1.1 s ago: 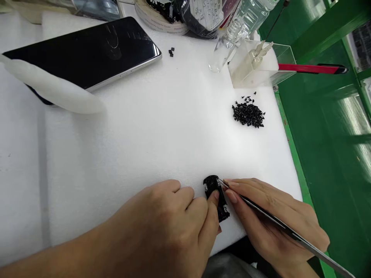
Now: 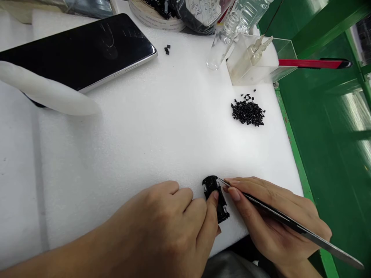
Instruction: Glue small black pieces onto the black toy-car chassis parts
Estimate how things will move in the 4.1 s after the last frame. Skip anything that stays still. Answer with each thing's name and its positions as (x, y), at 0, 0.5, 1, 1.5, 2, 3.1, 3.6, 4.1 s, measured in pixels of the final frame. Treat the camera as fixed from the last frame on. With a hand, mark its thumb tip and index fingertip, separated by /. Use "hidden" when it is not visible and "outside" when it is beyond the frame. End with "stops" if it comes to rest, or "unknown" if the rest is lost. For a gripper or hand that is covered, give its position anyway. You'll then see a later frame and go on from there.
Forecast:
metal tweezers: (290, 222) (289, 221) (284, 215) (297, 199) (274, 111) (214, 114) stops
thin needle applicator with black end: (273, 19) (273, 19) (273, 19) (273, 19) (273, 19) (280, 15) (279, 175) (258, 179)
left hand: (206, 217)/(216, 205) (203, 217)/(216, 205) (208, 220)/(217, 205) (215, 230)/(222, 203) (219, 230)/(223, 198) unknown
right hand: (235, 193)/(233, 187) (234, 193)/(231, 187) (233, 190)/(228, 184) (248, 185)/(247, 170) (208, 125)/(215, 123) outside/(283, 16) (275, 180)/(290, 183) (262, 180)/(273, 176)

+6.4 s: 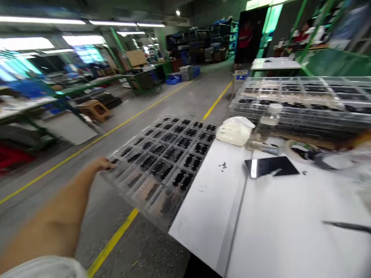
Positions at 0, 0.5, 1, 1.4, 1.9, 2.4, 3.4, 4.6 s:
black toy-car chassis: hidden hidden (220, 175) (264, 213) (351, 265) outside stops
black toy-car chassis: hidden hidden (219, 173) (265, 199) stops
white plastic glue bottle: (264, 179) (264, 179) outside outside outside outside outside outside

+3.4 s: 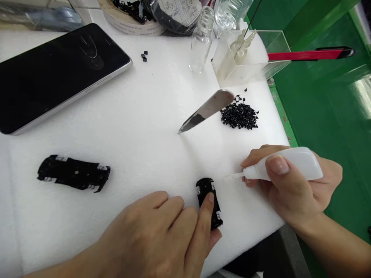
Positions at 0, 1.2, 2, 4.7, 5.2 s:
metal tweezers: (206, 110) (206, 110) (206, 110) (297, 142) (295, 141)
white plastic glue bottle: (286, 166) (361, 139) (125, 85) stops
right hand: (262, 161)/(252, 176) (349, 136)/(356, 102) (185, 138)/(155, 100) (259, 138)/(261, 123) (256, 139)/(259, 125)

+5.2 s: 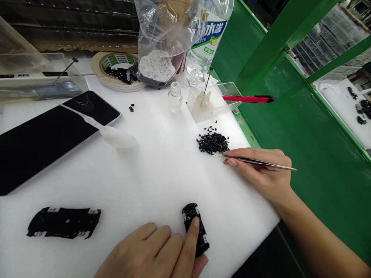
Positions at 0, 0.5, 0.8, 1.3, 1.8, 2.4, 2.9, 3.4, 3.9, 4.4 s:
metal tweezers: (258, 162) (264, 172) (254, 246) (252, 252) (242, 261) (242, 261) (247, 255) (244, 251) (240, 171) (191, 158)
tiny black piece: hidden (216, 160) (196, 210) (195, 209) (190, 211) (192, 212) hidden hidden hidden hidden
right hand: (229, 163)/(227, 155) (232, 172)/(231, 165) (220, 225)/(214, 223) (215, 228)/(209, 221) (211, 233)/(201, 226) (211, 233)/(201, 228) (215, 227)/(204, 221) (214, 226)/(204, 219) (188, 173)/(194, 171) (210, 90)/(215, 84)

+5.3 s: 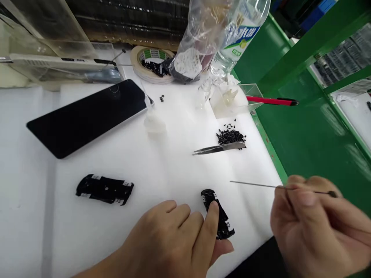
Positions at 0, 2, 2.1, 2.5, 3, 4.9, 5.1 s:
black toy-car chassis: (105, 189) (105, 189) (105, 189) (105, 189) (105, 189) (199, 200) (198, 206)
thin needle applicator with black end: (283, 188) hidden outside (248, 193) (273, 172) hidden hidden
white plastic glue bottle: (154, 122) (154, 122) (154, 122) (154, 122) (154, 122) (154, 122) (168, 138)
left hand: (220, 238)/(219, 210) (217, 236)/(220, 210) (220, 238)/(221, 210) (223, 238)/(221, 207) (218, 233)/(218, 210) (203, 231)/(196, 212) (207, 234)/(193, 216)

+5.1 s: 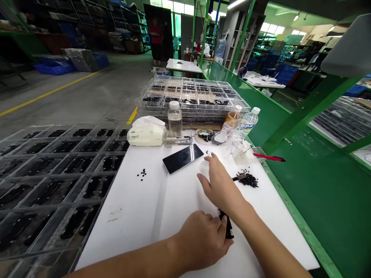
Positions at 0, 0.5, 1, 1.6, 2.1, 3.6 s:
black toy-car chassis: (227, 224) (227, 223) (231, 227) (231, 227) (231, 226) (231, 232)
white plastic glue bottle: (213, 170) (258, 213) (276, 209) (266, 204) (265, 203) (192, 179)
left hand: (233, 243)/(224, 226) (232, 240)/(228, 220) (233, 241)/(234, 222) (233, 240)/(233, 219) (242, 248)/(239, 224) (232, 239)/(228, 231)
right hand: (202, 178)/(204, 161) (238, 213)/(236, 187) (257, 204)/(252, 196) (253, 197)/(248, 204) (253, 195)/(247, 201) (189, 187)/(193, 172)

